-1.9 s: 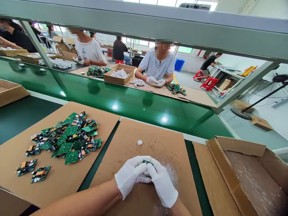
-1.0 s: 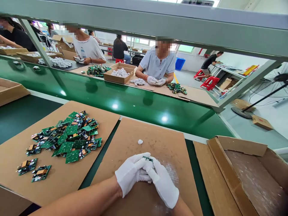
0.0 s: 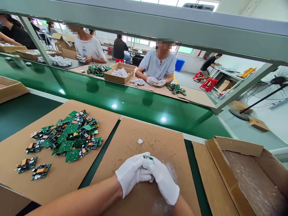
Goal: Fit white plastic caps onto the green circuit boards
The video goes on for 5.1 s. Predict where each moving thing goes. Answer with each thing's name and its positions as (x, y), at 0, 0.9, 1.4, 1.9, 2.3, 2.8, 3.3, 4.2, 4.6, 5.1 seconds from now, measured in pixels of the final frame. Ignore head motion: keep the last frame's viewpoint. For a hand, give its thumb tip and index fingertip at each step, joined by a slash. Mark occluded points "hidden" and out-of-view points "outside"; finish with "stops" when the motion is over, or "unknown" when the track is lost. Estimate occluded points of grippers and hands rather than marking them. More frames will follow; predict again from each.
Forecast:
left hand: (149, 158)/(153, 155) (150, 161)/(151, 161) (149, 159)/(150, 156) (147, 158)/(150, 154) (150, 162)/(154, 161) (150, 161)/(154, 162) (149, 160)/(155, 161) (152, 163)/(154, 162) (151, 159)/(153, 160) (149, 158)/(151, 160)

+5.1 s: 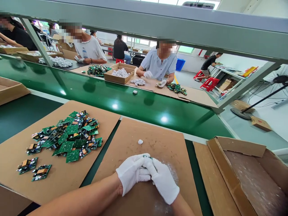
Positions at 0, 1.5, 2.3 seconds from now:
green circuit board with white cap: (149, 158) (153, 164) hidden
left hand: (150, 159)/(151, 161) (153, 163)/(153, 168) unknown
right hand: (146, 161)/(142, 165) (155, 157)/(145, 162) (161, 162)/(156, 151)

